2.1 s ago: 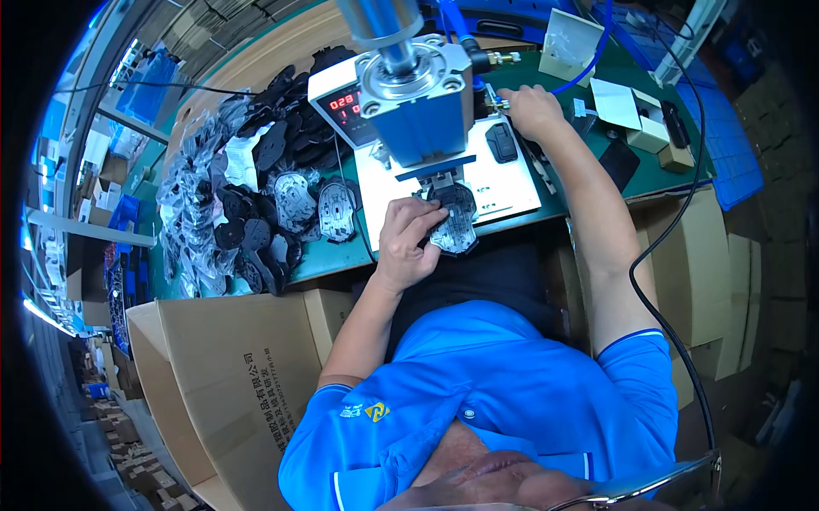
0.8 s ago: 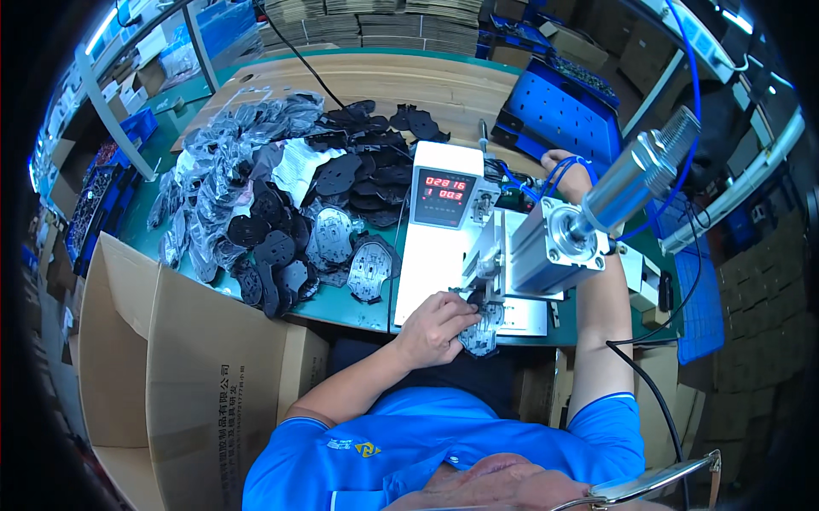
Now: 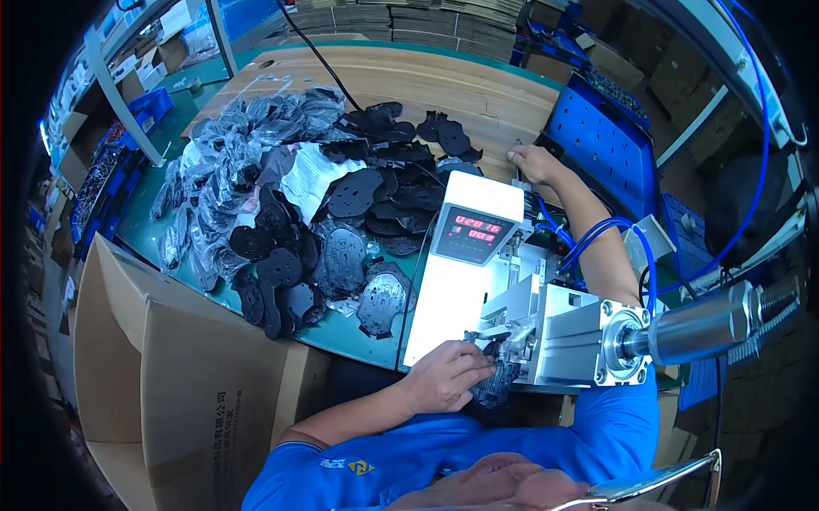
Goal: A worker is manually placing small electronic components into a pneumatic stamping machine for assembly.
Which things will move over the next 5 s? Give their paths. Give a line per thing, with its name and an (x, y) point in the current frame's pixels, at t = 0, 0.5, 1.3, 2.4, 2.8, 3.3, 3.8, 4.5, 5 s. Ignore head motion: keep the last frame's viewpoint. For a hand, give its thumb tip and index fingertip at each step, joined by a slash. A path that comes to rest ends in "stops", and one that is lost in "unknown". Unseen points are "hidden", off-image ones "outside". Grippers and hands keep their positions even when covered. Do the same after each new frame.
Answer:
slim white utility knife: (569, 354) (569, 354) (569, 354) (569, 354) (569, 354) (569, 354) (568, 343) (580, 350) (543, 369)
left hand: (465, 386)/(493, 368) (464, 389)/(493, 370) (467, 376)/(494, 361) (467, 385)/(496, 368) (464, 369)/(494, 357) (468, 372)/(494, 360) stops
right hand: (507, 156)/(508, 155) (508, 168)/(507, 173) (522, 169)/(518, 164) (517, 170)/(512, 163) (574, 194)/(576, 177) (582, 356)/(585, 342) (565, 354)/(576, 341) (574, 364)/(590, 344) (540, 378)/(539, 353)

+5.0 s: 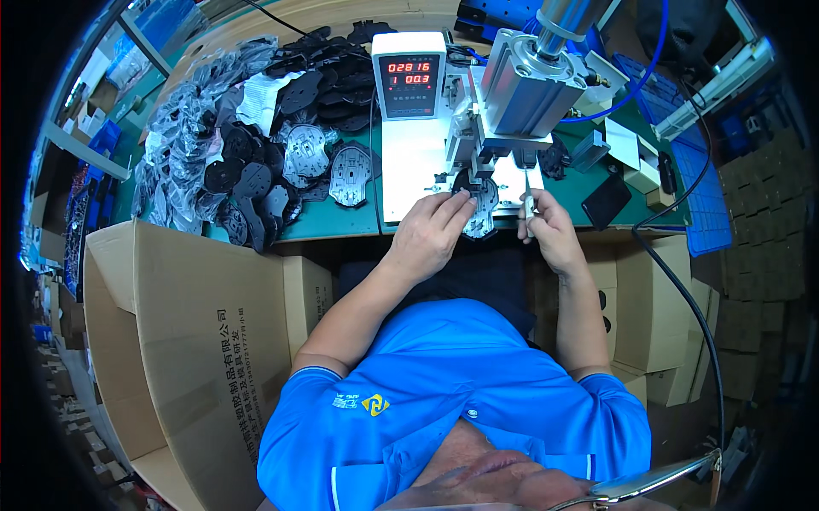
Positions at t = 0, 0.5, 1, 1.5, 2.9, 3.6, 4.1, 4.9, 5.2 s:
slim white utility knife: (529, 204) (510, 193) (504, 189) (504, 190) (505, 186) (499, 186) (506, 189) (568, 185) (554, 197)
tiny white scrap: hidden hidden hidden hidden hidden hidden hidden (444, 176) (428, 168)
left hand: (455, 225)/(471, 199) (451, 230)/(474, 199) (451, 231)/(474, 200) (452, 232)/(475, 200) (475, 201)/(464, 179) (470, 184)/(463, 182) (473, 182)/(467, 180) (434, 181)/(434, 181) (425, 171)/(423, 164)
right hand: (528, 215)/(520, 192) (516, 199)/(514, 189) (516, 193)/(510, 181) (514, 194)/(510, 183) (506, 193)/(506, 182) (502, 194)/(500, 184) (509, 196)/(508, 186) (572, 193)/(571, 181) (559, 202)/(559, 190)

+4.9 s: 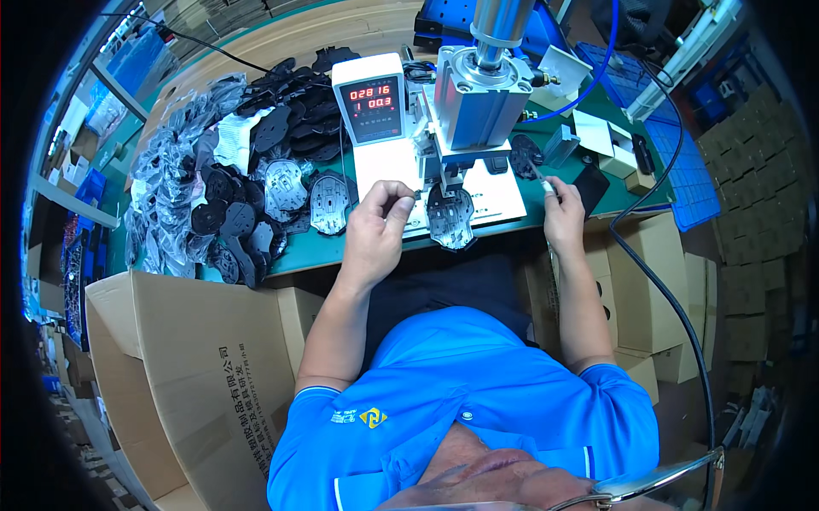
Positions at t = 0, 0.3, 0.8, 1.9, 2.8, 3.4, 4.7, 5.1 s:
slim white utility knife: (544, 183) (533, 196) (534, 187) (529, 187) (534, 193) stops
tiny white scrap: (417, 194) (399, 189) (386, 69) (420, 165) hidden hidden hidden hidden
left hand: (408, 200)/(408, 200) (397, 192)/(395, 185) (385, 88)/(373, 68) (410, 177)/(411, 168) (416, 242)/(427, 210) (423, 243)/(425, 213) (425, 235)/(439, 217) (425, 235)/(440, 217)
right hand: (549, 190)/(547, 178) (537, 200)/(537, 189) (533, 191)/(535, 184) (535, 194)/(538, 185) (516, 131)/(515, 121) (509, 121)/(504, 108) (504, 125)/(503, 118) (501, 126)/(501, 119)

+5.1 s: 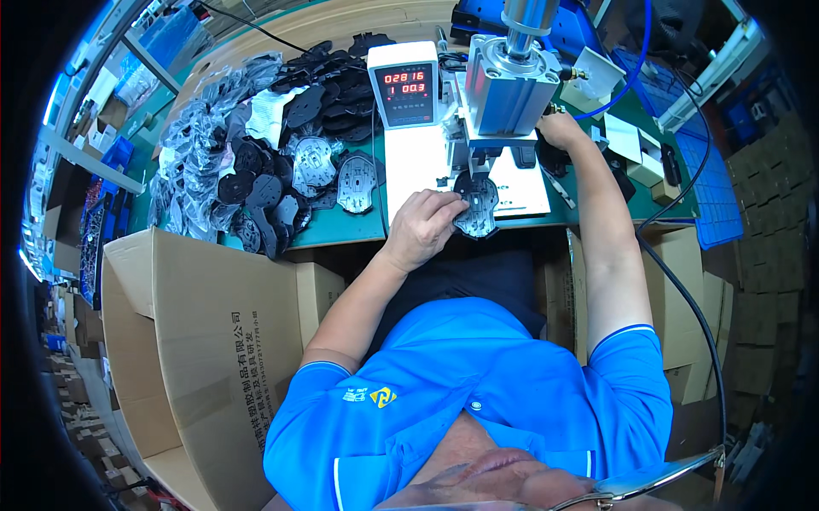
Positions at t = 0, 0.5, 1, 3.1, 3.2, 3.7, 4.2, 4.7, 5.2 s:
black plastic plate with film: (475, 206) (478, 201) (474, 203) (478, 217) (477, 216) (478, 215) (481, 206) (533, 251) (602, 303)
black plastic plate with film: (356, 184) (356, 184) (356, 184) (356, 184) (356, 184) (356, 183) (343, 199) (387, 224) (434, 257)
left hand: (448, 221)/(465, 204) (453, 222)/(466, 200) (453, 225)/(462, 202) (454, 235)/(465, 208) (452, 234)/(464, 207) (361, 220)/(358, 189) (353, 209)/(341, 191) (351, 218)/(369, 197) (423, 255)/(427, 226)
right hand: (532, 123)/(533, 116) (535, 169)/(529, 156) (495, 212)/(488, 192) (498, 220)/(490, 200) (497, 220)/(490, 200) (499, 222)/(491, 200) (501, 215)/(492, 194) (557, 250)/(555, 232) (613, 298)/(621, 295)

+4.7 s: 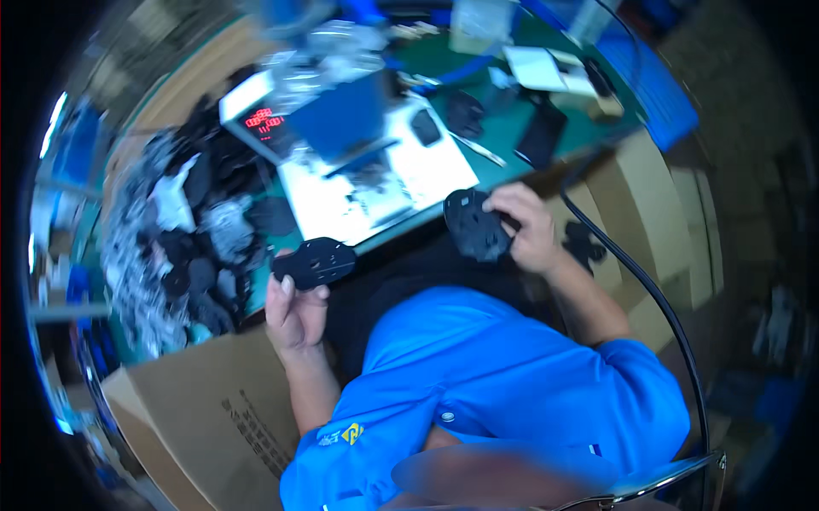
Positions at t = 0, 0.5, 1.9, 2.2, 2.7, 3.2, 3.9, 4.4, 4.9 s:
black plastic plate with film: (476, 226) (575, 236) hidden hidden hidden hidden hidden hidden hidden
black plastic plate with film: (315, 263) (373, 278) (404, 209) (400, 209) (402, 207) (401, 208) (399, 213) (398, 210) (449, 197)
black plastic plate with film: (273, 215) (273, 215) (273, 215) (273, 215) (273, 215) (292, 247) (266, 261) (284, 270) (375, 248)
left hand: (278, 275)/(287, 245) (360, 283)/(354, 249) (397, 236)/(400, 205) (400, 239)/(401, 207) (295, 240)/(280, 217) (310, 264)/(290, 261) (278, 280)/(268, 255) (290, 272)/(279, 257) (356, 264)/(361, 241)
right hand: (501, 217)/(491, 201) (585, 230)/(591, 222) (432, 222)/(406, 194) (428, 221)/(406, 195) (434, 218)/(409, 193) (434, 219)/(410, 194) (430, 220)/(406, 196) (428, 219)/(406, 196) (464, 213)/(452, 184)

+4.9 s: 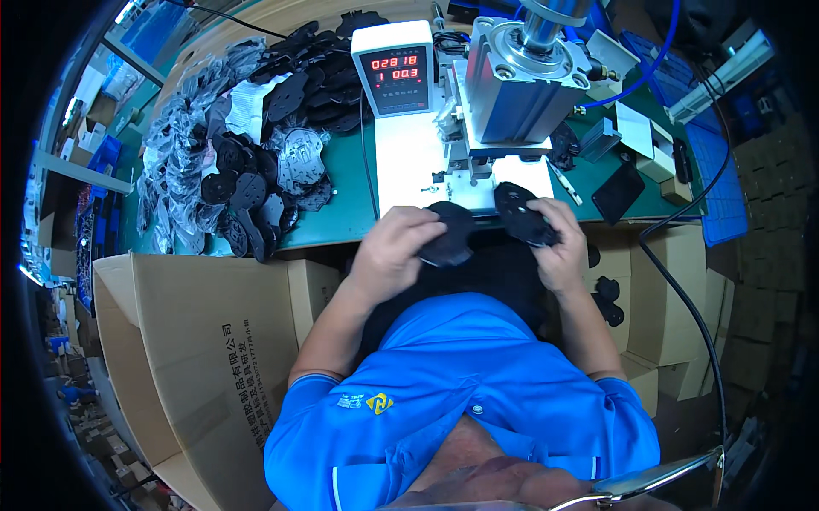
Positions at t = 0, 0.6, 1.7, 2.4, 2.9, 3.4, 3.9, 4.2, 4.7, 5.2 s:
black plastic plate with film: (525, 215) (635, 286) hidden hidden hidden hidden hidden hidden hidden hidden
black plastic plate with film: (444, 234) (477, 208) (471, 208) (493, 201) (494, 184) (494, 206) (496, 212) (585, 242) (627, 286) hidden
black plastic plate with film: (301, 160) (301, 160) (301, 160) (297, 143) (303, 151) (354, 217) (369, 223) (462, 209) (479, 204) (478, 206)
left hand: (417, 242)/(434, 222) (454, 219)/(471, 196) (453, 222)/(469, 196) (336, 152)/(304, 135) (343, 141)/(318, 122) (374, 243)/(351, 221) (367, 246)/(367, 222) (452, 238)/(465, 212) (471, 228)/(483, 200) (466, 227)/(479, 202)
right hand: (531, 234)/(532, 203) (631, 286)/(637, 283) (501, 232)/(491, 199) (505, 224)/(498, 194) (508, 205)/(501, 182) (502, 221)/(495, 194) (508, 235)/(507, 208) (588, 261)/(593, 240) (627, 286)/(630, 282) (599, 244)/(600, 233)

